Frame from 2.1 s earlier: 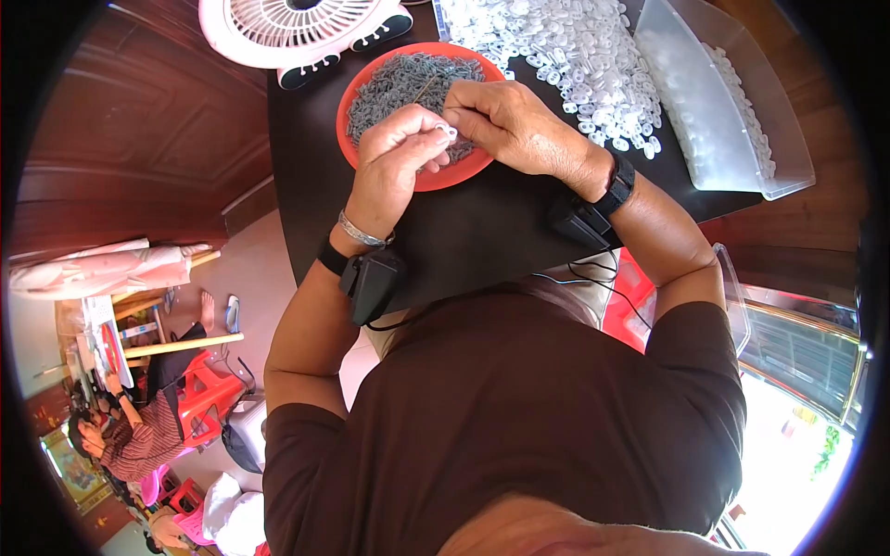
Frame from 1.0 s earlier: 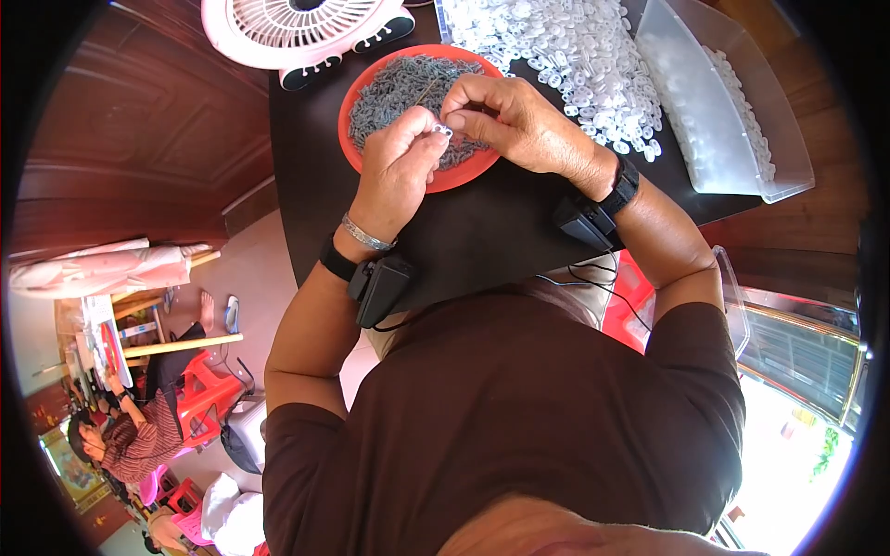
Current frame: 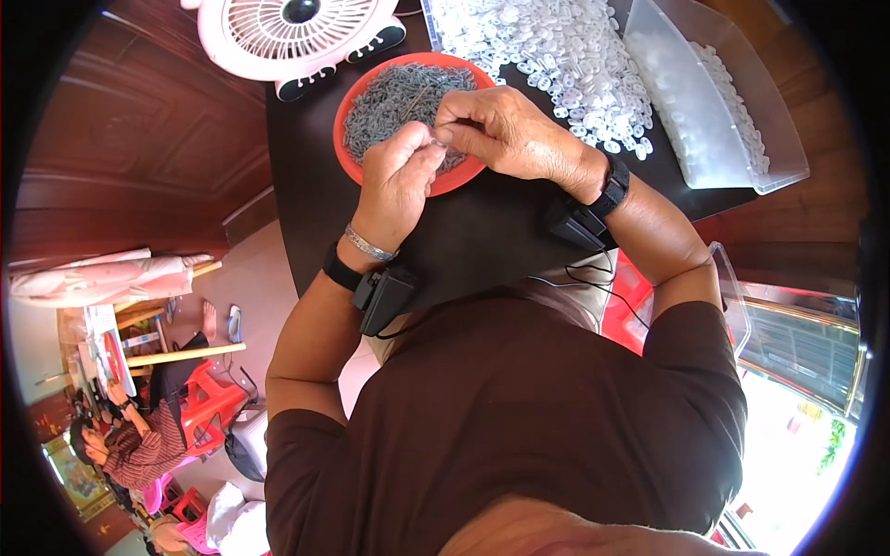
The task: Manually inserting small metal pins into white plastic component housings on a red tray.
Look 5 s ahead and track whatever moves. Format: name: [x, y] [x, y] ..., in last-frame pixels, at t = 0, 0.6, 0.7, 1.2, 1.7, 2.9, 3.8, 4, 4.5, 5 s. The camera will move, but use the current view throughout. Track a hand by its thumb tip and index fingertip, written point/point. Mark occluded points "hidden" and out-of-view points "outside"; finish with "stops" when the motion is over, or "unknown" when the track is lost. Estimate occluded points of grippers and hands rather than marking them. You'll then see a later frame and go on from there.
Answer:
white plastic two-hole housing: [434, 140] [430, 136] [430, 138] [420, 126] [411, 117] [414, 124] [426, 128] [423, 126] [423, 132] [433, 141]
white plastic oval housing cover: hidden hidden hidden hidden hidden hidden [448, 113] [439, 128] [439, 134] [452, 121]
left hand: [437, 148]/[435, 160] [428, 138]/[429, 153] [426, 139]/[426, 155] [417, 128]/[420, 142] [407, 117]/[413, 135] [408, 124]/[416, 139] [422, 128]/[429, 140] [419, 128]/[430, 138] [420, 133]/[434, 142] [426, 140]/[434, 153]
right hand: [443, 136]/[452, 131] [504, 83]/[505, 74] [507, 86]/[510, 77] [513, 131]/[514, 100] [506, 119]/[505, 98] [511, 77]/[509, 64] [461, 120]/[442, 107] [458, 132]/[435, 117] [450, 135]/[430, 128] [458, 117]/[440, 117]

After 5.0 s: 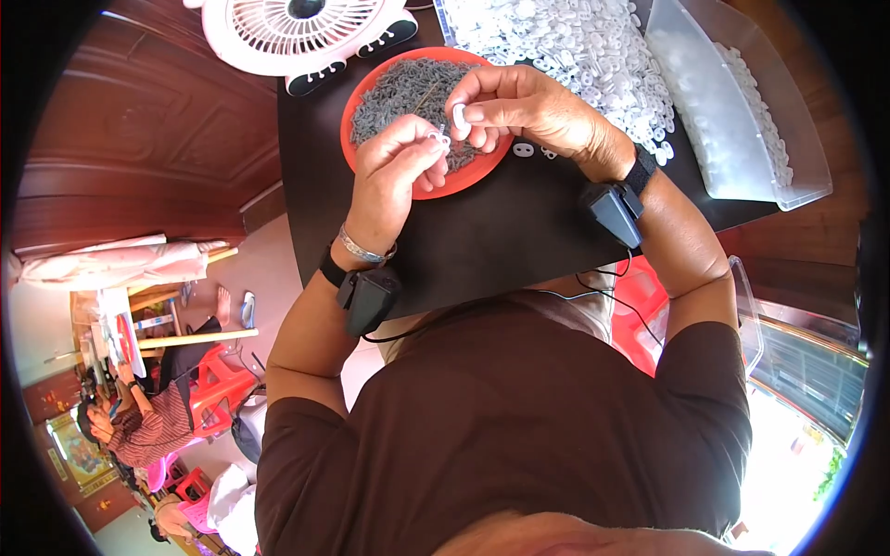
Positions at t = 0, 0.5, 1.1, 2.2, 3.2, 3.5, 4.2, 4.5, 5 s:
white plastic oval housing cover: [460, 118] [451, 121] [450, 120] [443, 133] [445, 139] [443, 137] [439, 128] [439, 123] [438, 135]
right hand: [466, 114]/[449, 113] [463, 119]/[448, 109] [459, 121]/[451, 114] [457, 133]/[449, 125] [445, 165]/[436, 129] [445, 163]/[435, 131] [453, 129]/[438, 119] [457, 129]/[438, 115] [455, 134]/[439, 127]

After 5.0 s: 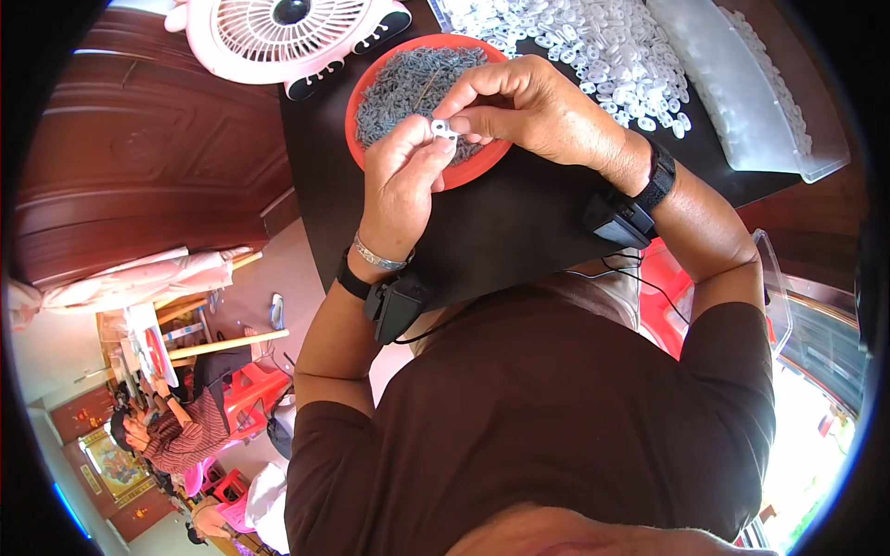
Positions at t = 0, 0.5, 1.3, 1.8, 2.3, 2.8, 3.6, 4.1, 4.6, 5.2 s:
white plastic two-hole housing: hidden hidden hidden hidden [560, 131] [560, 131] [560, 131] [558, 134] [558, 122] [411, 123]
left hand: [445, 139]/[450, 156] [438, 138]/[451, 143] [433, 130]/[452, 142] [423, 133]/[446, 145] [419, 129]/[443, 149] [436, 122]/[450, 142] [446, 126]/[457, 146] [441, 125]/[454, 144] [436, 121]/[449, 140] [428, 100]/[448, 111]
right hand: [458, 123]/[441, 118] [455, 150]/[439, 123] [451, 155]/[436, 125] [448, 152]/[439, 131] outside [569, 25]/[559, 17] [552, 60]/[561, 52] [563, 118]/[563, 100] [561, 114]/[567, 98] [448, 90]/[438, 84]

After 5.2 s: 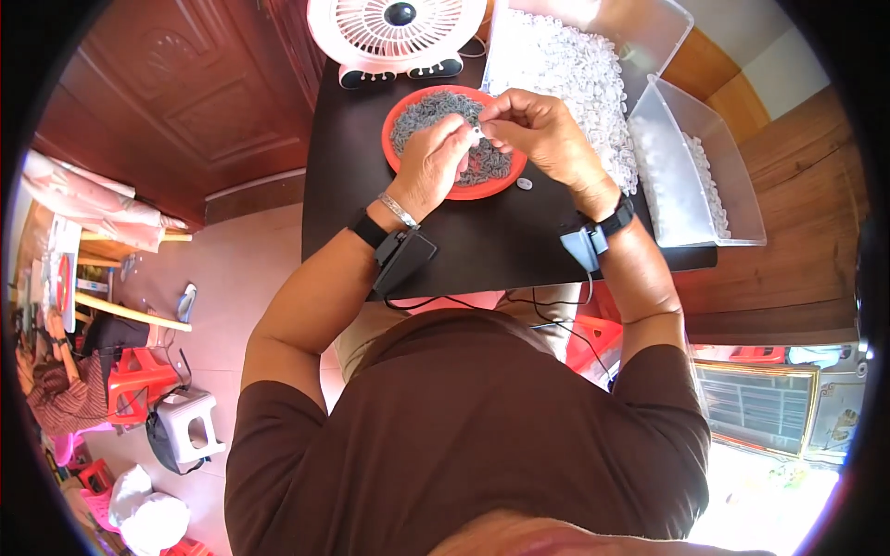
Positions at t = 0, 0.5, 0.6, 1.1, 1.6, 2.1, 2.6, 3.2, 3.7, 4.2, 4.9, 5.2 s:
white plastic two-hole housing: [476, 133] [460, 123] [460, 122] [455, 118] [463, 132] [463, 130] [471, 135] [477, 142] [488, 149] [488, 149] [480, 142] [480, 144]
left hand: [472, 130]/[476, 146] [461, 125]/[465, 137] [457, 121]/[462, 136] [455, 124]/[458, 136] [453, 132]/[455, 148] [451, 133]/[450, 150] [460, 141]/[457, 154] [466, 151]/[460, 158] [471, 161]/[471, 162] [472, 157]/[473, 161] [463, 149]/[462, 159] [465, 152]/[462, 163]
right hand: [490, 129]/[484, 122] [472, 128]/[469, 121] [470, 131]/[466, 120] [465, 132]/[464, 121] [522, 115]/[520, 107] [482, 149]/[484, 142] [481, 130]/[487, 137] [486, 122]/[488, 142] [471, 135]/[478, 152] [477, 133]/[474, 142] stops

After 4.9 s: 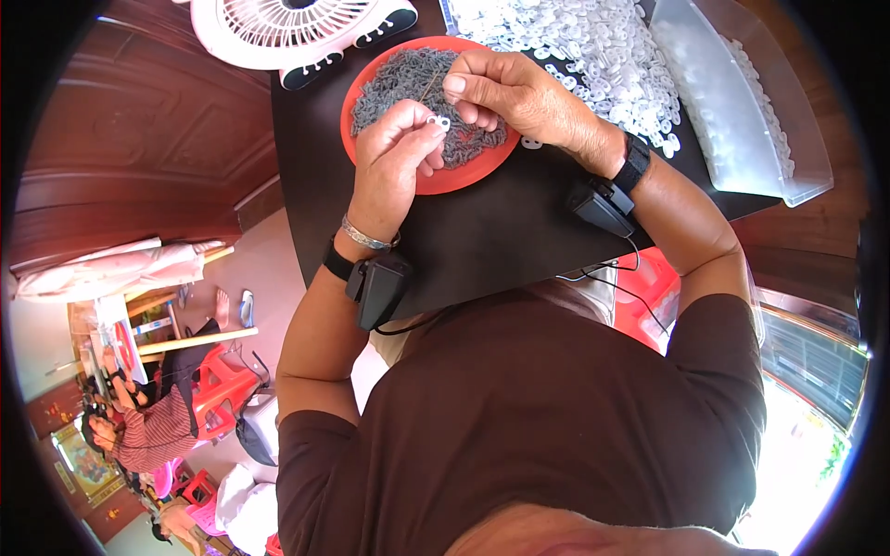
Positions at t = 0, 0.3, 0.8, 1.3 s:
small grey metal pin: [445, 90] [441, 101] [435, 112] [433, 111]
right hand: [448, 84]/[458, 107] [442, 92]/[451, 113] [439, 107]/[446, 121] [437, 106]/[445, 118]

